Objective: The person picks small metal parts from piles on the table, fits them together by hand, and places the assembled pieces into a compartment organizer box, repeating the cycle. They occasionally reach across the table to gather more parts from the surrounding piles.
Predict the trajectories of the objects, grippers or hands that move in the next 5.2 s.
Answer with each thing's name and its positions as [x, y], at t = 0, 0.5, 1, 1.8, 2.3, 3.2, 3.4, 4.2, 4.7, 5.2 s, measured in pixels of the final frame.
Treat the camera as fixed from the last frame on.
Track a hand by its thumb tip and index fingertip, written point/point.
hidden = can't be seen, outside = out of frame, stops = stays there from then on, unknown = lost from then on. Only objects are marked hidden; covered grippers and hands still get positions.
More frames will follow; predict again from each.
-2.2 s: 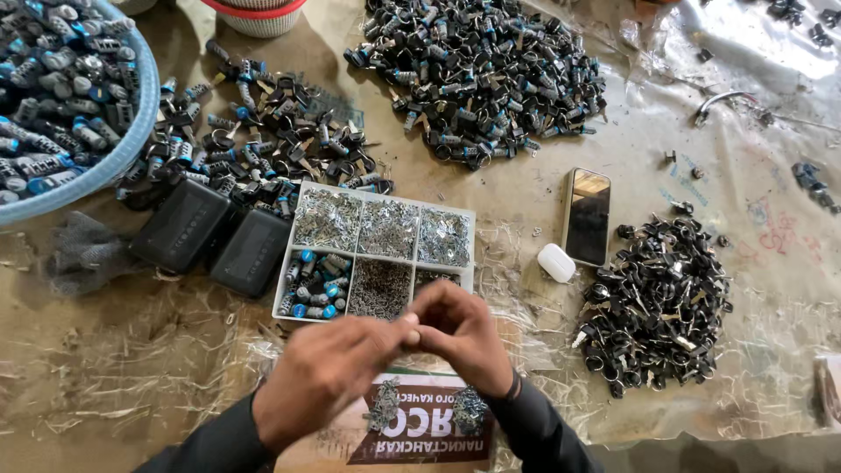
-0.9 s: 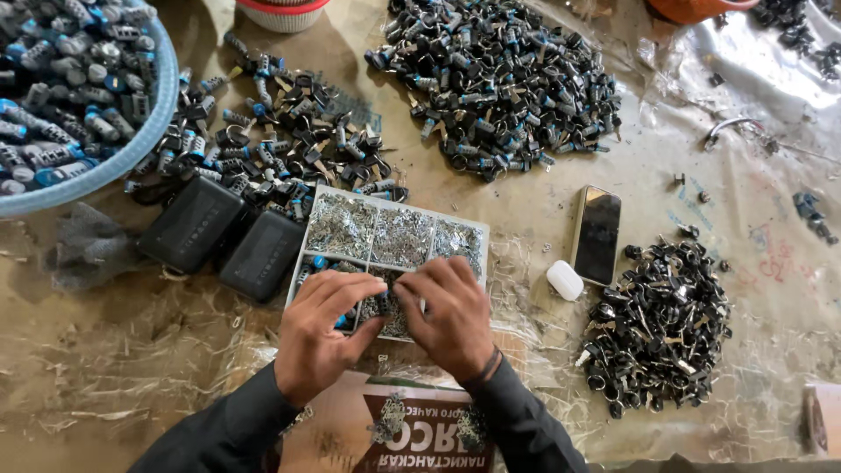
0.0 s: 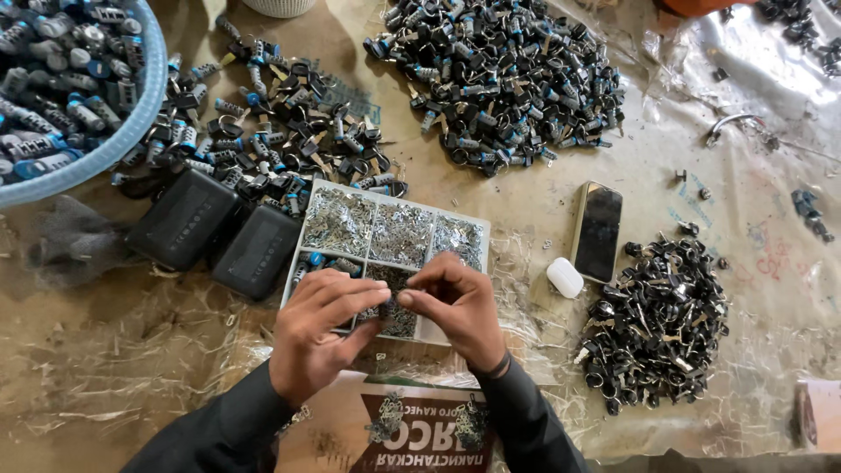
right hand: [397, 300]/[403, 290] [404, 289]/[407, 286] [396, 313]/[397, 305] [398, 288]/[398, 277] [401, 306]/[398, 299] [397, 320]/[397, 314] [399, 320]/[398, 314] [402, 295]/[400, 284] [395, 303]/[391, 303] [388, 312]/[388, 306]

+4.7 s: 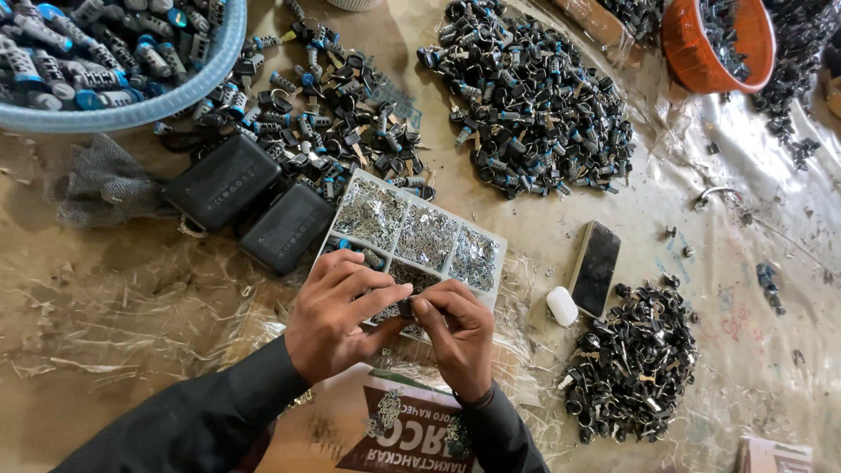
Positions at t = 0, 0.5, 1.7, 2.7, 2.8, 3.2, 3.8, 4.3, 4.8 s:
grey lock cylinder with blue cap: [406, 307] [405, 310] [405, 304] [403, 304] [404, 305] [398, 307] [407, 369] [387, 322] [393, 322]
left hand: [400, 321]/[406, 288] [393, 324]/[406, 291] [400, 318]/[409, 286] [399, 315]/[397, 287] [400, 316]/[398, 289] [399, 319]/[399, 290] [400, 380]/[409, 351] [383, 333]/[384, 299] [392, 335]/[394, 299]
right hand: [418, 303]/[414, 303] [409, 311]/[410, 305] [422, 286]/[425, 280] [418, 295]/[417, 304] [417, 293]/[416, 300] [405, 305]/[413, 299] [429, 381]/[424, 357] [595, 343]/[613, 334] [638, 418]/[643, 403]

